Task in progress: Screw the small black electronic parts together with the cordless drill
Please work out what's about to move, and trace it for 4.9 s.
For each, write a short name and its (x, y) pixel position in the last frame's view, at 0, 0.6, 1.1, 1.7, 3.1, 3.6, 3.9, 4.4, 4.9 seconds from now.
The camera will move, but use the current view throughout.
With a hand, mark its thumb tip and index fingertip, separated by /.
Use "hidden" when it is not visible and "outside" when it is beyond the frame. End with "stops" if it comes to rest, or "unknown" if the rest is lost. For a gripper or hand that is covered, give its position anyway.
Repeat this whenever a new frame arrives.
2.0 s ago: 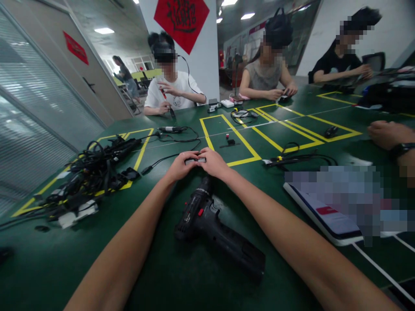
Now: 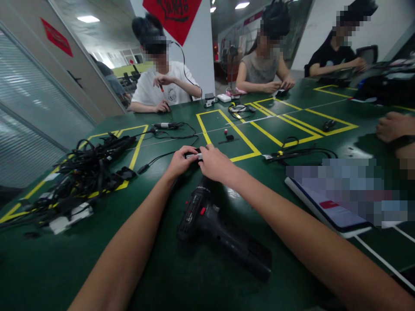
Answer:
black cordless drill: (214, 225) (206, 209) (233, 170) (238, 183) (230, 180) (227, 180) (221, 179) stops
right hand: (200, 165)/(198, 156) (207, 225)/(205, 179) (210, 176)/(211, 177) (220, 188)/(218, 188) (212, 187)/(215, 189) (212, 194)/(210, 189) (208, 192)/(208, 190) (209, 192)/(213, 193) (209, 192)/(212, 195)

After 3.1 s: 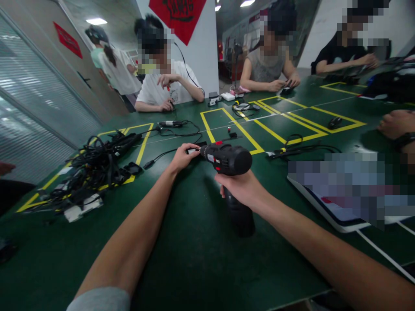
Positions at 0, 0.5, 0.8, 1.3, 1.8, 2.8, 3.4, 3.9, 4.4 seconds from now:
black cordless drill: (232, 175) (230, 175) (224, 173) (225, 172) stops

